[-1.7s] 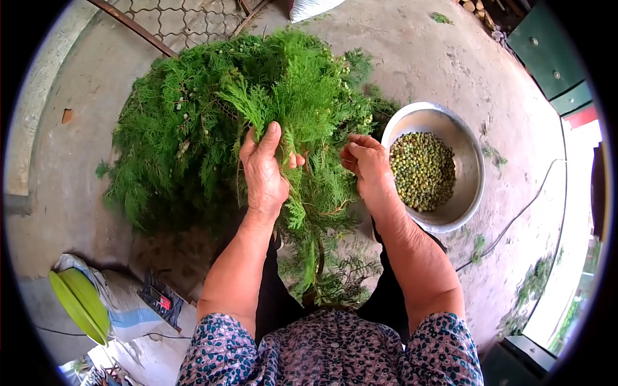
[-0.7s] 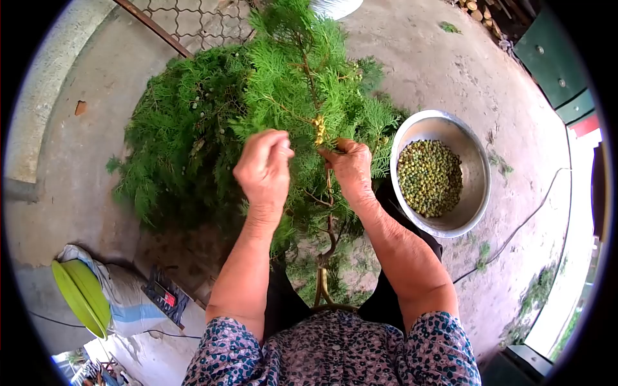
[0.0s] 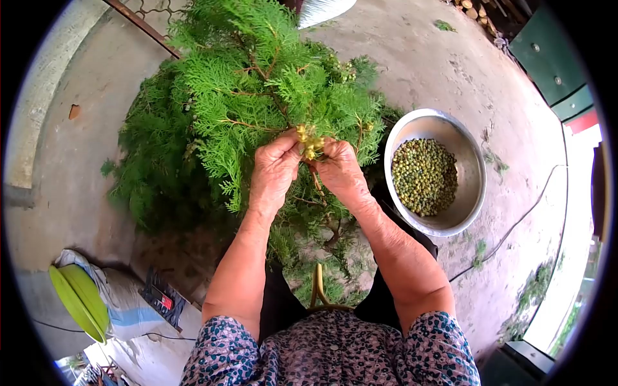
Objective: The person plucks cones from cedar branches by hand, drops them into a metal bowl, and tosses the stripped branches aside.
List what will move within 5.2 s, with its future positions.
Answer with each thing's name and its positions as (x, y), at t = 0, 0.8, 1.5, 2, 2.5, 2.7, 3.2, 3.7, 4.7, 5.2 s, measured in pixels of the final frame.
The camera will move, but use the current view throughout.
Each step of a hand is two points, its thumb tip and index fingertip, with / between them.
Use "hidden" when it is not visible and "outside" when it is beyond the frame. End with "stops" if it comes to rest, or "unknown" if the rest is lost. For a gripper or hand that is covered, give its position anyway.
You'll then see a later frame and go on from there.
large forked cedar branch: (285, 121) (272, 119) (284, 116) (282, 113) (287, 117) (285, 117) (283, 116) (281, 116) (285, 111) (289, 110)
handful of yellow-green cones: (309, 142) (309, 131) (323, 139) (323, 136) (328, 142) (331, 139) (329, 136) (328, 133) (352, 130) (365, 129)
left hand: (304, 146)/(307, 135) (305, 134)/(309, 132) (316, 139)/(318, 134) (318, 136)/(316, 141) (323, 142)/(319, 149) (321, 142)/(316, 151) (320, 143)/(315, 154) (315, 139)/(314, 147) (311, 133)/(308, 139) (315, 137)/(311, 142)
right hand: (313, 163)/(309, 156) (327, 123)/(318, 119) (338, 118)/(330, 132) (357, 109)/(346, 116) (334, 123)/(331, 132) (342, 118)/(333, 131) (323, 128)/(324, 132) (339, 116)/(330, 127) (321, 129)/(320, 131) (378, 106)/(370, 116)

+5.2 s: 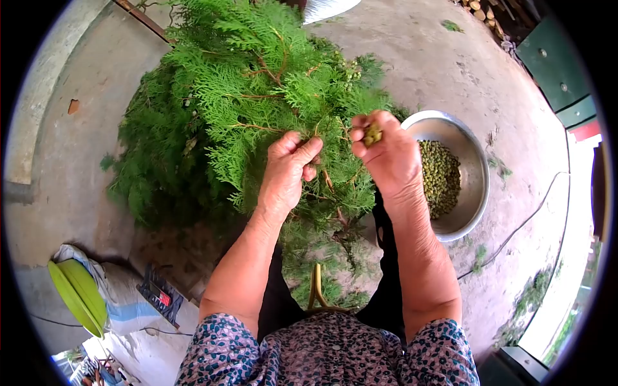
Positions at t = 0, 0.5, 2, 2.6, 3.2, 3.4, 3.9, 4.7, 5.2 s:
large forked cedar branch: (292, 111) (292, 123) (293, 119) (309, 173) (295, 148) (289, 150) (292, 134) (203, 154) (298, 192)
left hand: (318, 140)/(314, 145) (317, 139)/(314, 142) (327, 160)/(321, 154) (283, 137)/(273, 137) (274, 131)/(255, 125) (267, 133)/(256, 139) (178, 197)/(177, 184) (299, 297)/(305, 271) (347, 307)/(353, 300)
right hand: (386, 110)/(377, 121) (380, 129)/(379, 120) (430, 131)/(425, 131) (476, 164)/(474, 152) (339, 222)/(346, 201) (333, 218)/(341, 208) (350, 222)/(353, 218) (327, 297)/(335, 299) (363, 309)/(350, 304)

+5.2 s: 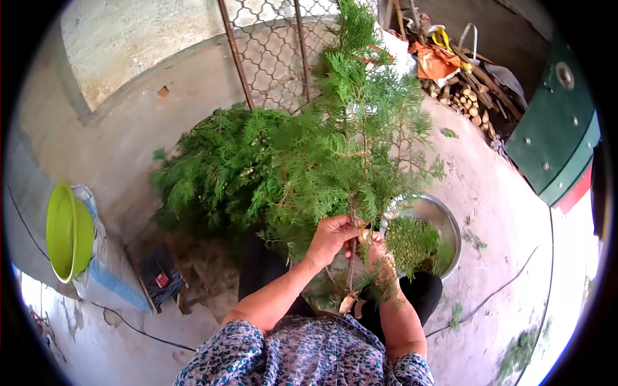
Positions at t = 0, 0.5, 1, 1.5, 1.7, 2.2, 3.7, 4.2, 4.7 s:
large forked cedar branch: (350, 159) (331, 160) (336, 172) (350, 166) (360, 166) (395, 164) outside outside hidden
left hand: (358, 230)/(361, 228) (354, 212)/(354, 208) (355, 199)/(355, 192) (369, 207)/(367, 205) (373, 210)/(371, 207) (393, 228)/(394, 204) (335, 211)/(336, 207) (333, 209)/(334, 206) (313, 206)/(313, 201)
right hand: (366, 234)/(358, 237) (405, 253)/(402, 251) (368, 263)/(369, 254) (358, 261)/(351, 259) (356, 263)/(352, 260) (381, 254)/(376, 256) outside outside (466, 289)/(464, 285)

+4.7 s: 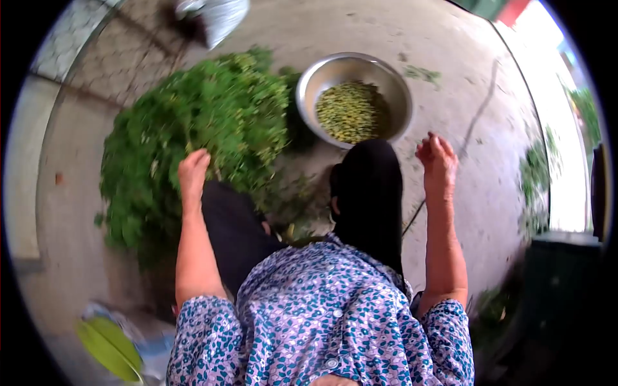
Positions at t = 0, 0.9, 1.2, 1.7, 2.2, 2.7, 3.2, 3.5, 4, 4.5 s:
slender cedar branch with cones: hidden (202, 126) (202, 126) (197, 129) (188, 117) (192, 96) (192, 102) (194, 103) (195, 101) (189, 117)
left hand: (206, 156)/(204, 151) (119, 190)/(121, 187) (120, 195)/(122, 192) (116, 202)/(117, 199) (121, 185)/(123, 183) (163, 129)/(160, 123) (187, 110)/(162, 114) (186, 119)/(175, 118) (189, 120)/(183, 114) (176, 122)/(175, 121)
right hand: (435, 139)/(429, 135) (232, 168)/(229, 170) (224, 181)/(222, 182) (198, 175)/(199, 170) (188, 142)/(187, 146) (203, 134)/(201, 138) (222, 142)/(220, 133) (224, 144)/(223, 135) (214, 147)/(219, 142) (224, 122)/(223, 123)

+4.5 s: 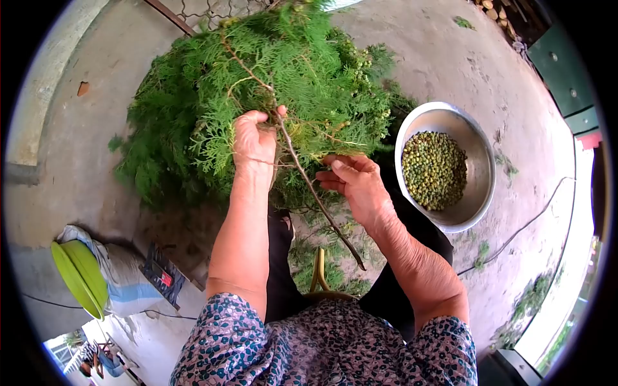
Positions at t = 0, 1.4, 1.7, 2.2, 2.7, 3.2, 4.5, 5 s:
slender cedar branch with cones: (280, 106) (328, 99) (342, 101) (329, 116) (299, 118) (309, 125) (314, 125) (315, 126)
small cluster of yellow-green cones: hidden (315, 19) (315, 33) (275, 69) (293, 91) (316, 106) (325, 113) hidden
left hand: (262, 111)/(259, 107) (312, 129)/(311, 110) (317, 136)/(298, 110) (272, 84)/(275, 94) (290, 106)/(291, 100) (309, 116)/(313, 113) (315, 112)/(319, 110) (315, 113)/(316, 108)
right hand: (336, 159)/(330, 156) (331, 120)/(331, 124) (345, 114)/(369, 133) (335, 130)/(349, 126) (320, 126)/(321, 128) (327, 113)/(322, 99) (353, 95)/(344, 97) (343, 110)/(338, 118)

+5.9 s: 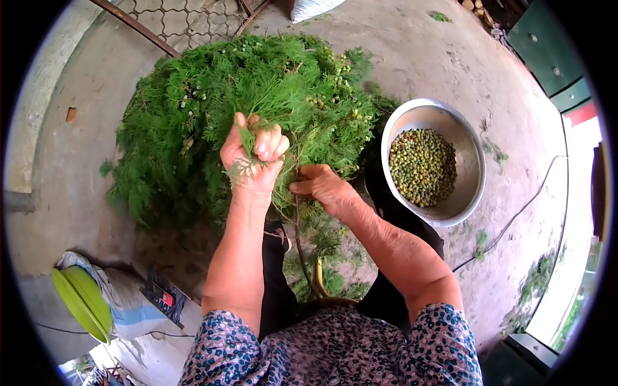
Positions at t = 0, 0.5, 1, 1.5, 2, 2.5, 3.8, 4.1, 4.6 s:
slender cedar branch with cones: (299, 140) (296, 130) (297, 135) (302, 133) (279, 150) (266, 155) (284, 144) (284, 146) (293, 151)
left hand: (231, 115)/(255, 130) (214, 129)/(200, 114) (268, 132)/(252, 143) (258, 144)/(255, 136) (267, 141)/(270, 118) (284, 135)/(282, 119) (304, 136)/(306, 130) (304, 137)/(304, 130) (303, 142)/(304, 136)
right hand: (293, 181)/(295, 173) (301, 167)/(300, 155) (299, 175)/(297, 163) (303, 171)/(302, 163) (290, 193)/(290, 185) (286, 201)/(288, 193) (314, 122)/(313, 115) (315, 119)/(311, 123) (325, 112)/(314, 126)

